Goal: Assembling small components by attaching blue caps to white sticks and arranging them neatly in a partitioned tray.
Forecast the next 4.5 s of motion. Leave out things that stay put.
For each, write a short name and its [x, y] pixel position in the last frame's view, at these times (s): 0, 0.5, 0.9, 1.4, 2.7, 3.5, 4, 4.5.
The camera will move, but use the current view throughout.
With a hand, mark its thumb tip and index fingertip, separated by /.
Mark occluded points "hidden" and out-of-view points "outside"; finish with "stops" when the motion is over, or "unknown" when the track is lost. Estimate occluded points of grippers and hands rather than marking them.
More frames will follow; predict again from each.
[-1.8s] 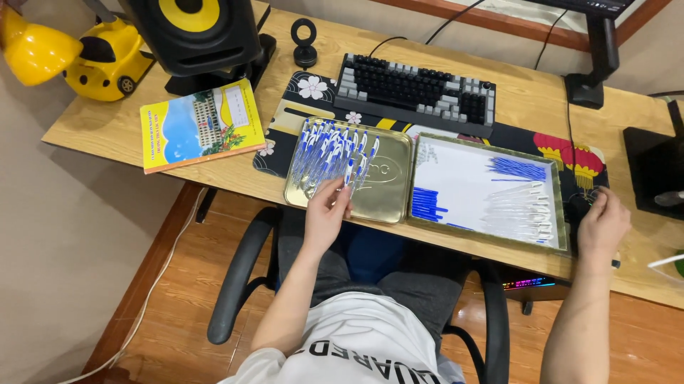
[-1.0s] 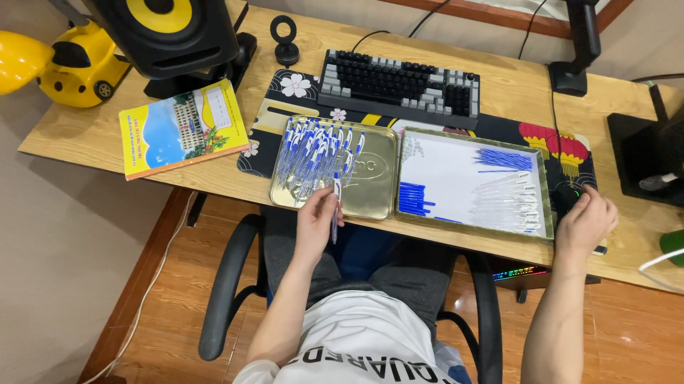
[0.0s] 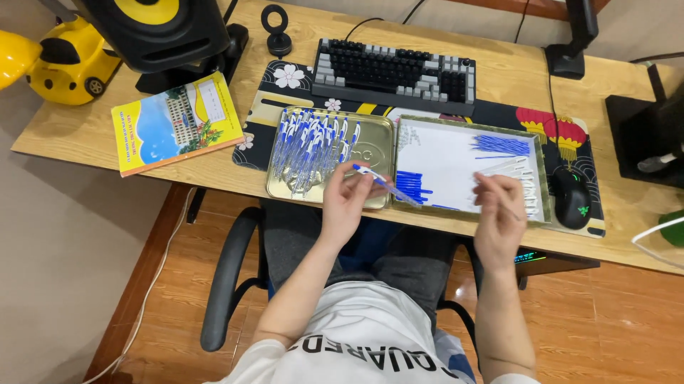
blue and white clear pen: [385, 185] [402, 181] [401, 184] [396, 193] [362, 220] [380, 174] [414, 171] [459, 136]
blue pen cap: hidden hidden hidden hidden [448, 192] [405, 197] hidden hidden
thin white stick: [499, 196] [428, 199] [419, 199] hidden hidden hidden hidden hidden
left hand: [370, 177]/[369, 164] [391, 183]/[385, 169] [391, 187]/[386, 173] [391, 192]/[389, 182] [364, 207]/[375, 205] [348, 192]/[351, 184] [399, 215]/[403, 211] [397, 217]/[400, 211]
right hand: [490, 191]/[476, 175] [410, 186]/[407, 185] [401, 189]/[398, 186] [396, 199]/[394, 195] [460, 185]/[462, 182] [389, 202]/[386, 185] [407, 182]/[407, 178] [441, 151]/[435, 147]

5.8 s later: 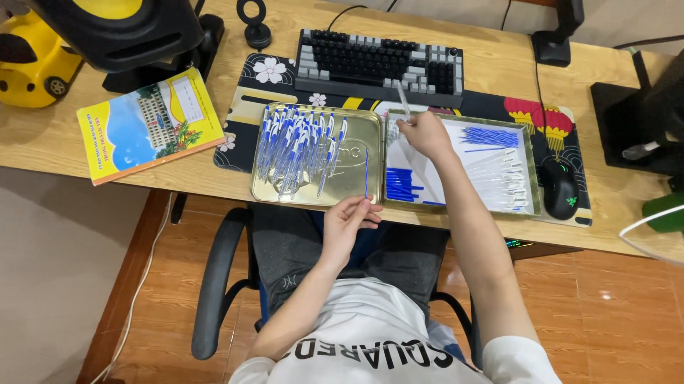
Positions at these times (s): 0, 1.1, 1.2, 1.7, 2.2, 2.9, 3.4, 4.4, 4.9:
blue and white clear pen: [405, 107] [506, 166] [504, 168] hidden hidden hidden hidden hidden hidden
blue and white clear pen: hidden hidden hidden [317, 148] [371, 202] [378, 190] [383, 196] [386, 216] [353, 216]
blue and white clear pen: [332, 156] [332, 156] [332, 156] [351, 147] [340, 149] stops
blue pen cap: hidden hidden hidden hidden hidden hidden hidden [418, 212] [401, 181]
thin blue ink refill: [367, 174] [488, 149] [488, 149] hidden hidden hidden hidden hidden hidden
left hand: [367, 201]/[372, 197] [343, 165]/[334, 154] [339, 164]/[333, 148] [339, 166]/[333, 156] [378, 205]/[381, 188] [370, 192]/[366, 180] [372, 197]/[367, 188] [382, 216]/[391, 211] [340, 198]/[338, 186]
right hand: [399, 126]/[405, 137] [519, 164]/[510, 161] [522, 169]/[511, 166] [496, 147]/[490, 146] [380, 187]/[375, 177] [393, 202]/[384, 194] [386, 209]/[378, 197] [427, 209]/[421, 208] [399, 183]/[396, 178]

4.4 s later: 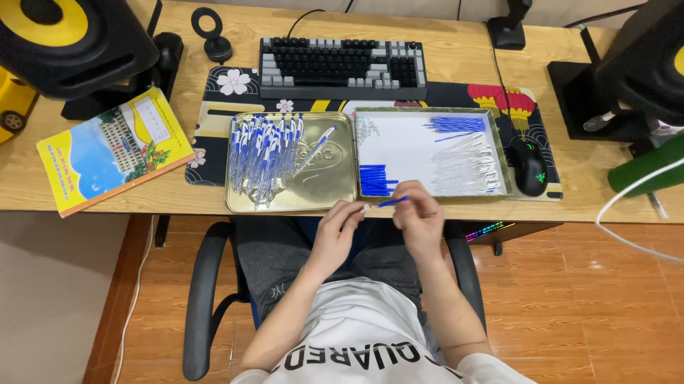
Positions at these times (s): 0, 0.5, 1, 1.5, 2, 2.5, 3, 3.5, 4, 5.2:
blue and white clear pen: [362, 210] [330, 214] [359, 195] [380, 172] [395, 137] [374, 156] [377, 102] [352, 166] [457, 111] hidden
blue and white clear pen: [314, 150] [314, 150] [314, 150] [314, 150] [314, 150] [314, 150] [314, 150] [314, 150] [314, 150] [360, 180]
blue pen cap: [392, 202] [374, 174] hidden hidden hidden hidden hidden hidden hidden hidden
thin blue ink refill: hidden hidden hidden hidden [370, 188] [356, 185] [346, 174] [341, 179] [453, 135] hidden
left hand: [359, 211]/[367, 205] [315, 198]/[312, 186] [324, 190]/[325, 194] [362, 207]/[365, 209] [365, 205]/[364, 203] [356, 203]/[355, 199] [345, 202]/[344, 198] [356, 197]/[360, 193] [337, 183]/[343, 181] [353, 196]/[359, 175]
right hand: [401, 198]/[394, 198] [372, 176]/[370, 172] [355, 198]/[351, 181] [375, 176]/[369, 174] [384, 145]/[380, 139] [356, 166]/[360, 161] [372, 115]/[378, 124] [353, 188]/[350, 181] [460, 124]/[464, 117] [380, 182]/[376, 166]

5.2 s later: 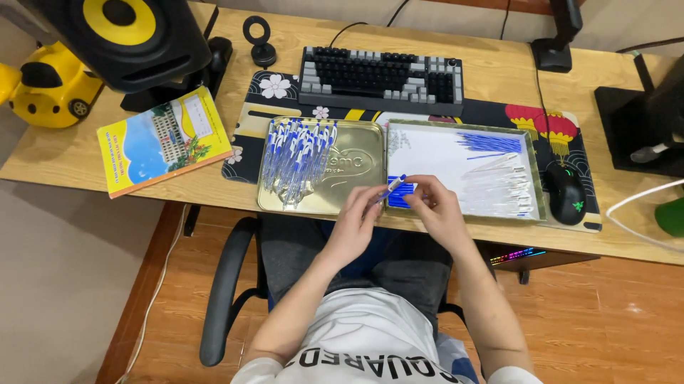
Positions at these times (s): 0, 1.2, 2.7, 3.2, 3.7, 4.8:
blue and white clear pen: [387, 191] [370, 204] [344, 200] [352, 216] [386, 182] [461, 187]
blue pen cap: hidden hidden [426, 180] [397, 172] hidden hidden
left hand: [378, 206]/[387, 186] [366, 208]/[360, 190] [343, 201]/[350, 195] [325, 197]/[330, 190] [350, 198]/[355, 189] [389, 220]/[391, 215]
right hand: [407, 195]/[405, 179] [384, 213]/[374, 209] [414, 178]/[413, 173] [394, 171]/[394, 168] [387, 187]/[378, 184] [469, 181]/[459, 172]

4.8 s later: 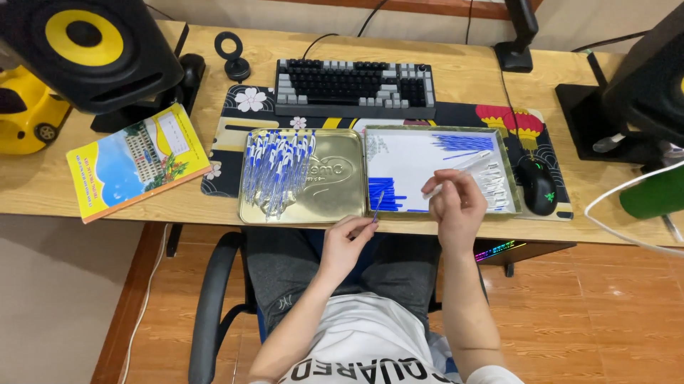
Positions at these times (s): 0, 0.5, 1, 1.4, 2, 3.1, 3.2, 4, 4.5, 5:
blue and white clear pen: [440, 188] [439, 140] [396, 114] [404, 173] [483, 163] hidden hidden hidden hidden hidden
blue and white clear pen: hidden hidden hidden hidden hidden [375, 202] [371, 204] [351, 202] [350, 204] [372, 212]
thin blue ink refill: [378, 205] [372, 187] [354, 184] [392, 176] [464, 156] hidden hidden hidden hidden hidden
left hand: [375, 225]/[376, 220] [365, 213]/[365, 208] [353, 211]/[354, 205] [369, 203]/[363, 185] [312, 178]/[306, 174] [353, 217]/[356, 208] [352, 219]/[355, 208] [340, 204]/[336, 190] [345, 208]/[339, 193] [375, 219]/[370, 205]
right hand: [448, 182]/[437, 174] [406, 142]/[399, 146] [388, 130]/[391, 131] [388, 173]/[381, 166] [489, 166]/[486, 160] [393, 196]/[389, 182] [386, 198]/[381, 187] [381, 212]/[371, 209] [365, 210]/[355, 206] [382, 208]/[371, 196]

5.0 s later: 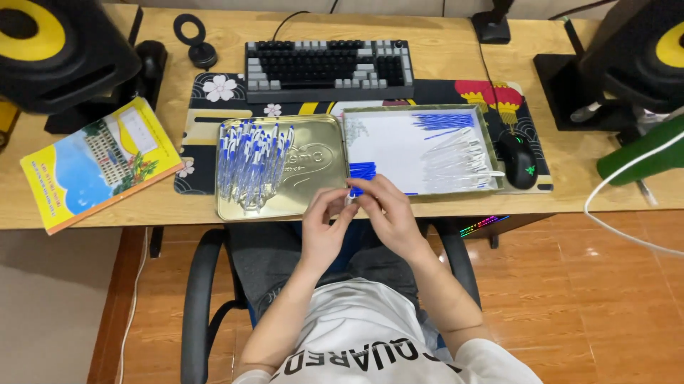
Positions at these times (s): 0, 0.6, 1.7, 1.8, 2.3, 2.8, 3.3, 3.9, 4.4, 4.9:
blue and white clear pen: [352, 196] [326, 191] [365, 167] [360, 167] [443, 117] [389, 127] [375, 97] [397, 123] [463, 146] [453, 145]
thin blue ink refill: hidden hidden hidden hidden [367, 180] [358, 179] [333, 167] [393, 122] [444, 130] hidden
left hand: [356, 203]/[349, 189] [323, 196]/[328, 181] [345, 198]/[347, 195] [349, 199]/[352, 199] [361, 203]/[360, 199] [353, 202]/[350, 198] [338, 197]/[338, 194] [333, 183]/[327, 166] [287, 164]/[279, 157] [281, 156]/[284, 147]
right hand: [361, 192]/[349, 180] [379, 169]/[377, 146] [358, 177]/[359, 173] [355, 178]/[354, 172] [425, 126]/[425, 123] [365, 154]/[364, 150] [367, 115]/[385, 130] [409, 128]/[406, 122] [470, 146]/[473, 139] [462, 151]/[468, 143]

